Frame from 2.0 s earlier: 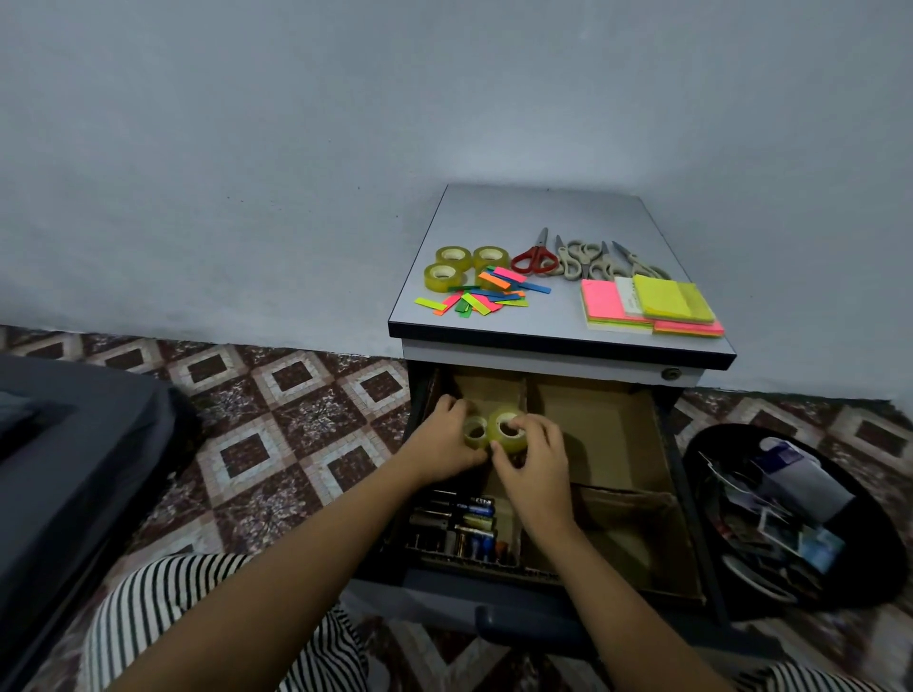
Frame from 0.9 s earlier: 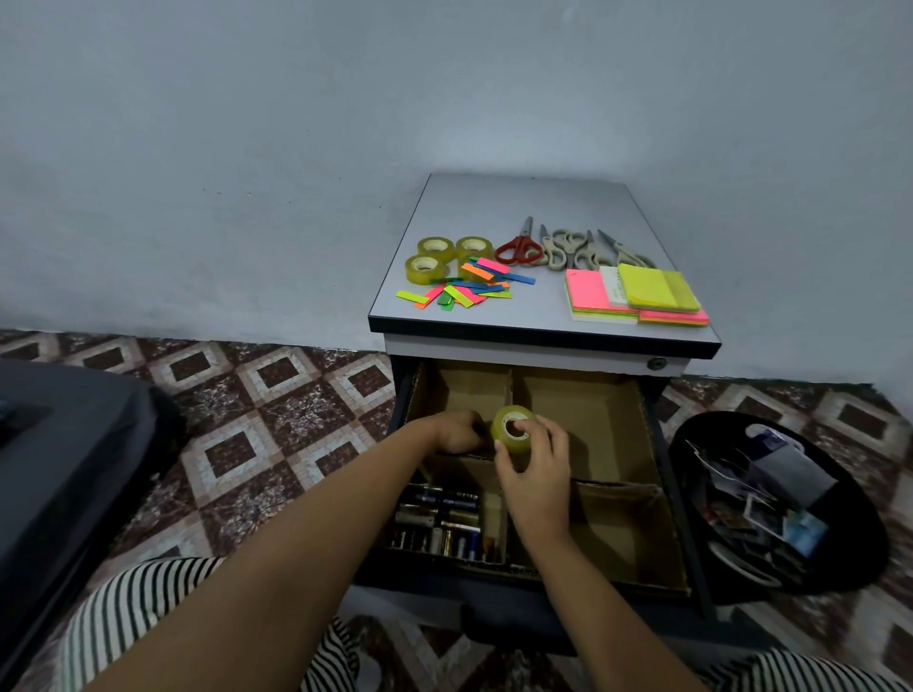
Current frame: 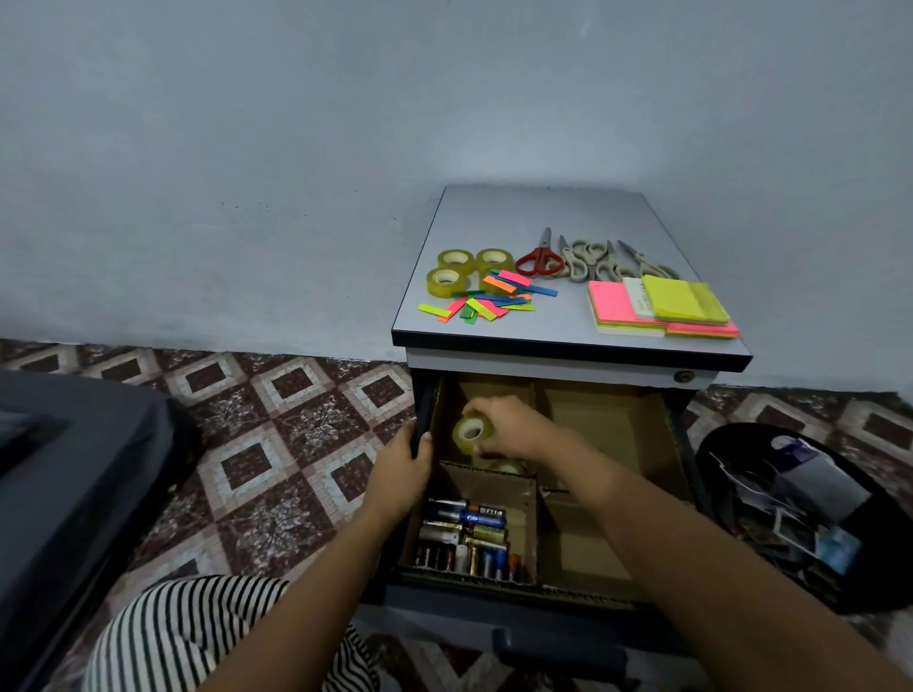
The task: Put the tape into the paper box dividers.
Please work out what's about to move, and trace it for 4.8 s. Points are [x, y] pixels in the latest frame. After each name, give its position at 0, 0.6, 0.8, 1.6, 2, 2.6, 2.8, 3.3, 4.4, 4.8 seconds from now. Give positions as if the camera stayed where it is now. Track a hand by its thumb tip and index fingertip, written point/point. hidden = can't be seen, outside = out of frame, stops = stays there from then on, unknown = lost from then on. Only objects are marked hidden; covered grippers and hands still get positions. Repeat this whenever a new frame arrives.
yellowish clear tape roll: [472, 434] [467, 457] stops
yellowish clear tape roll: [447, 281] [447, 281] [447, 281] [447, 281] [450, 279] [451, 279] [450, 278] [447, 275] [505, 428] [508, 435]
yellowish clear tape roll: [489, 282] [489, 282] [489, 282] [489, 282] [489, 282] [489, 282] [494, 281] [511, 271] [552, 450] [553, 449]
bunch of colorful sticky flags: [508, 281] [508, 281] [508, 281] [502, 280] [498, 279] [522, 286] hidden hidden [540, 299] [540, 299]
left hand: [426, 431]/[417, 418] [426, 432]/[414, 419] [426, 433]/[414, 420] [424, 303]/[425, 289] [438, 281]/[437, 270] [452, 285]/[444, 280] [451, 286]/[439, 271] [449, 278]/[441, 276] [502, 434]/[496, 426] [502, 442]/[499, 445]
right hand: [476, 449]/[463, 411] [478, 457]/[457, 441] [480, 459]/[459, 443] [509, 284]/[510, 277] [489, 281]/[496, 272] [539, 286]/[538, 290] [500, 283]/[505, 269] [499, 268]/[504, 261] [540, 473]/[547, 456] [538, 475]/[547, 456]

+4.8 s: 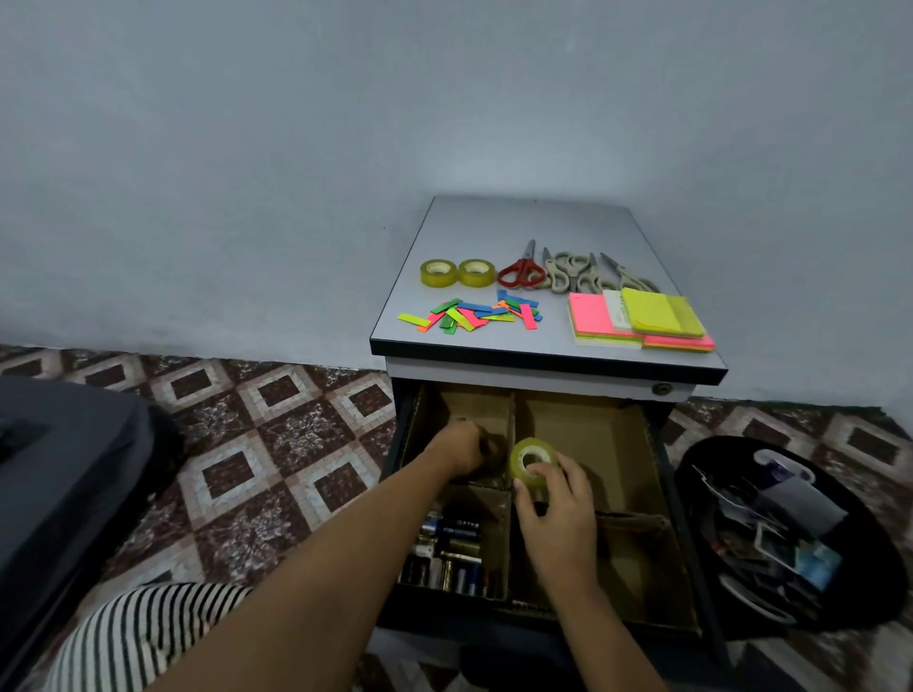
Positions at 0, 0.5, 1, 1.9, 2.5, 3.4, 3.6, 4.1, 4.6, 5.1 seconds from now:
yellowish clear tape roll: [532, 461] [532, 462] [525, 462] [450, 442] [440, 447] stops
yellowish clear tape roll: [476, 273] [476, 273] [476, 273] [476, 273] [476, 273] [476, 273] [476, 273] [478, 273] [476, 278] [496, 259]
left hand: [484, 453]/[482, 456] [473, 445]/[485, 435] [405, 439]/[390, 422] [405, 433]/[403, 436] [405, 433]/[402, 439] [402, 419]/[400, 400] [421, 329]/[424, 313] [435, 279]/[434, 261] [437, 278]/[433, 270] [454, 272]/[443, 257]
right hand: [517, 487]/[526, 468] [518, 485]/[526, 467] [512, 479]/[530, 446] [457, 453]/[452, 431] [457, 454]/[450, 448] [471, 421]/[457, 411] [497, 341]/[488, 329] [491, 271]/[489, 262] [490, 275]/[480, 271] [493, 274]/[495, 260]

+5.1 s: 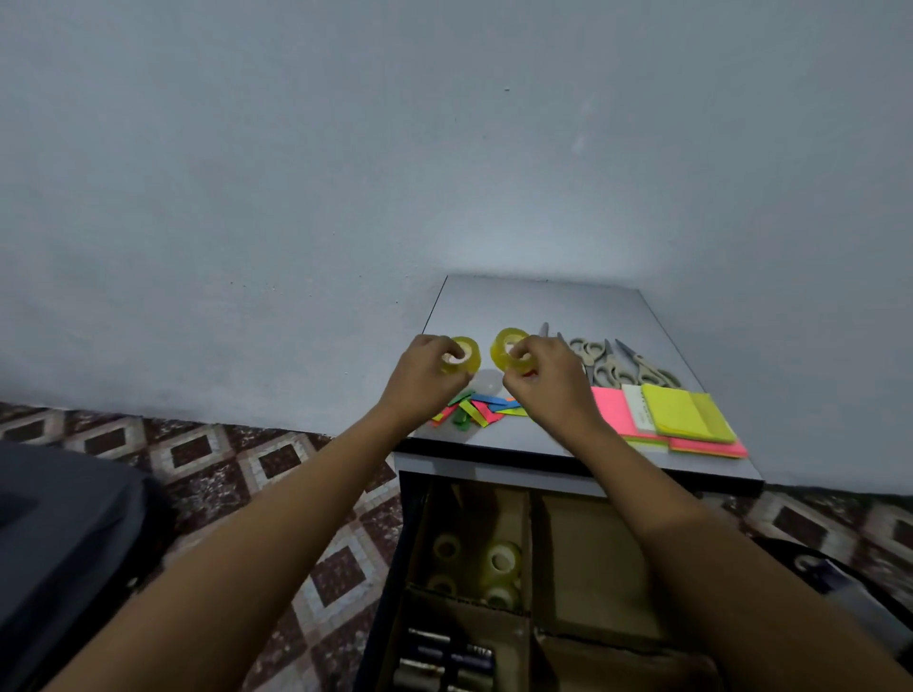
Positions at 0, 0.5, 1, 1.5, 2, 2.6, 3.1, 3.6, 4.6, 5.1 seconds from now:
yellowish clear tape roll: [461, 355] [475, 510] [481, 540] [491, 529] [501, 526] [503, 534] stops
yellowish clear tape roll: [511, 350] [529, 541] [526, 573] [530, 570] [529, 572] [515, 572] [462, 522] stops
left hand: [468, 366]/[457, 348] [486, 535]/[479, 466] [490, 551]/[483, 528] [498, 533]/[484, 522] [506, 538]/[501, 513] [421, 548]/[394, 525] [420, 546]/[407, 540] [419, 546]/[408, 539] [418, 550]/[409, 543] [538, 515]/[542, 484]
right hand: [508, 369]/[510, 354] [517, 565]/[528, 524] [509, 601]/[534, 557] [513, 599]/[535, 560] [513, 600]/[533, 561] [504, 598]/[523, 553] [466, 536]/[468, 509] [454, 527]/[460, 513] [490, 556]/[487, 522] [606, 511]/[600, 492]

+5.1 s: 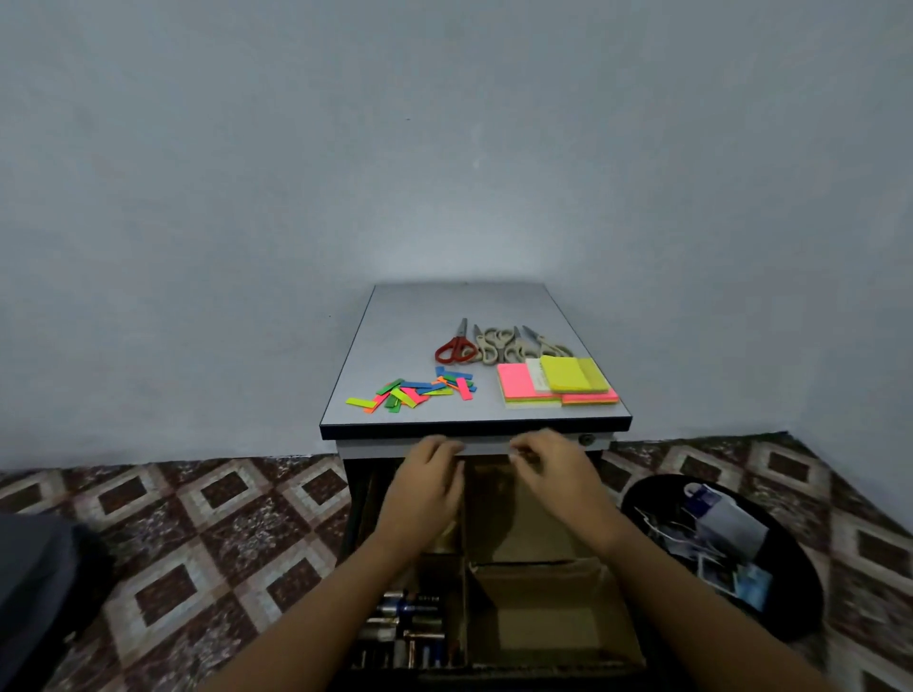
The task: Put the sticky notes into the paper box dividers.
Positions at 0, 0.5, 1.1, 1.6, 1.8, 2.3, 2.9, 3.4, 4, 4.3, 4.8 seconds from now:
yellow sticky note pad: [573, 374] [572, 374] [569, 375] [572, 374] [573, 374] [582, 378] [565, 501] [538, 601] [536, 622] [536, 625] [503, 639]
white lined note pad: [536, 375] [536, 375] [536, 371] [537, 369] [537, 368] [543, 376] [510, 494] [474, 563] [460, 551] [452, 544] [453, 549]
left hand: [460, 467]/[462, 443] [542, 387]/[537, 374] [541, 396]/[541, 389] [540, 380]/[544, 374] [526, 370]/[523, 368] [537, 379]/[531, 368] [493, 492]/[499, 485] [437, 564]/[446, 559] [420, 545]/[429, 542] [412, 541]/[421, 534] [412, 549]/[420, 542]
right hand: [511, 453]/[507, 441] [593, 367]/[603, 362] [574, 378]/[599, 382] [576, 382]/[601, 384] [577, 382]/[602, 380] [613, 396]/[618, 393] [588, 508]/[580, 502] [562, 606]/[561, 599] [571, 634]/[574, 627] [566, 631]/[574, 629] [539, 634]/[543, 638]

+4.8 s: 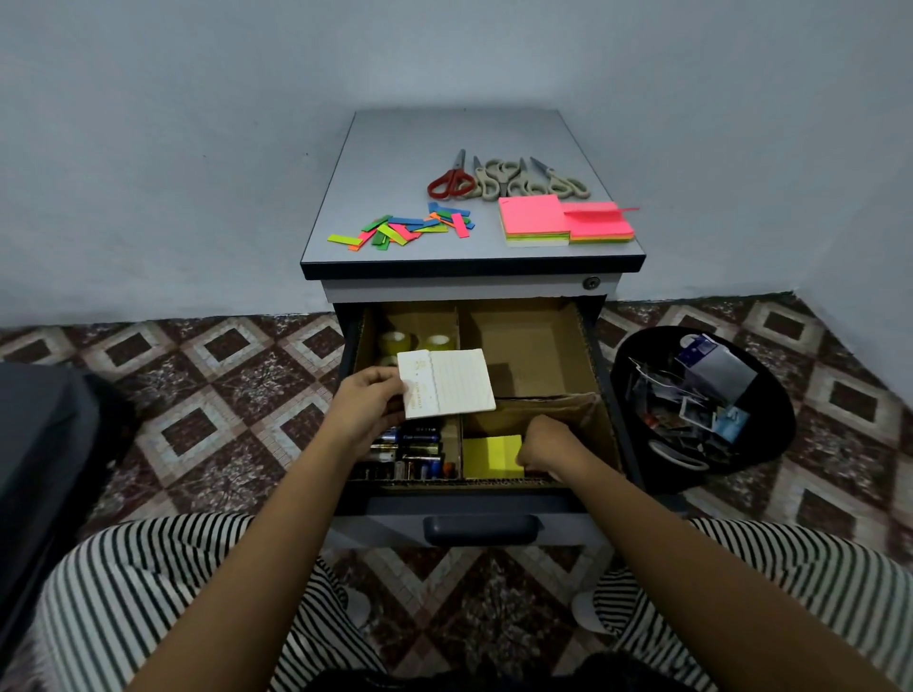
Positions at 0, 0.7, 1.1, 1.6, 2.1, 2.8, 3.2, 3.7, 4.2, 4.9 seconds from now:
white lined note pad: [447, 382] [453, 385] [504, 391] [547, 442] [547, 449] [548, 455] stops
left hand: [406, 383]/[414, 377] [414, 385]/[423, 380] [460, 388]/[468, 384] [509, 430]/[508, 433] [506, 449]/[504, 438] [499, 443]/[495, 436] [539, 445]/[529, 442] [558, 246]/[564, 224] [557, 247]/[551, 220] [525, 278]/[533, 254]
right hand: [527, 456]/[531, 458] [534, 433]/[533, 439] [549, 399]/[545, 396] [596, 430]/[601, 442] [592, 436]/[587, 443] [585, 437]/[586, 446] [574, 415]/[568, 419] [623, 225]/[626, 201] [607, 245]/[598, 223] [615, 262]/[608, 237]

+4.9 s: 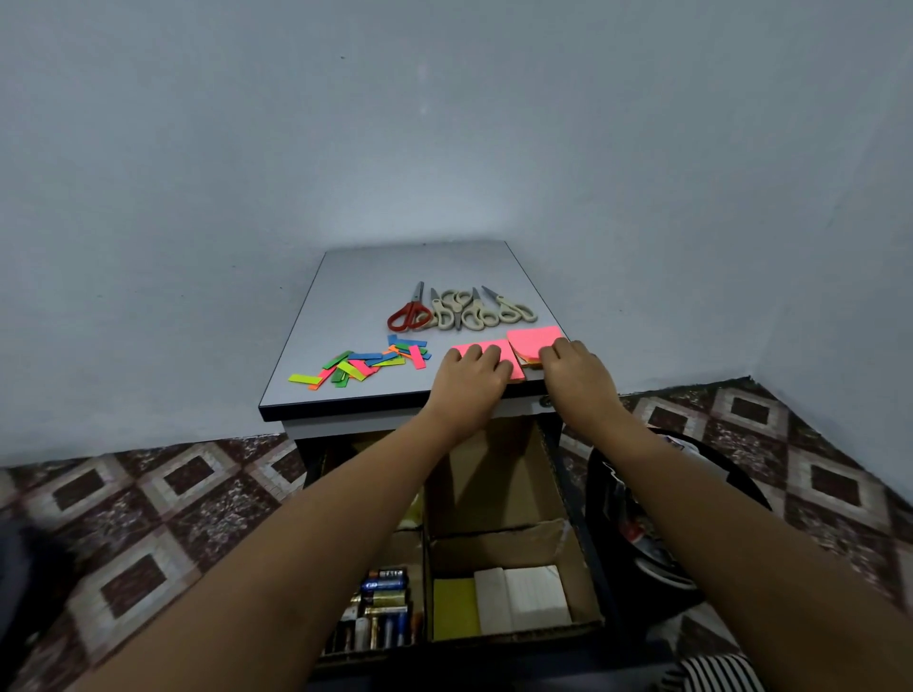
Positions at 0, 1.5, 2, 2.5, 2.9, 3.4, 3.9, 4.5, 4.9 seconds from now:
pink sticky note pad: [486, 357] [484, 352] [489, 350] [495, 450] [482, 552] [478, 596] [475, 604] [489, 617] [468, 613]
pink sticky note pad: [535, 342] [543, 348] [543, 344] [541, 401] [548, 517] [543, 551] [549, 551] [550, 551] [543, 550]
left hand: [482, 403]/[488, 380] [480, 357]/[445, 342] [471, 346]/[466, 335] [477, 428]/[483, 419] [468, 522]/[479, 517] [484, 562]/[484, 562] [478, 572]/[470, 571] [496, 607]/[509, 603] [492, 559]/[496, 573]
right hand: [565, 383]/[554, 360] [543, 353]/[576, 339] [565, 338]/[569, 319] [565, 390]/[556, 369] [560, 492]/[549, 477] [560, 532]/[548, 514] [567, 532]/[555, 514] [569, 530]/[558, 512] [565, 533]/[550, 517]

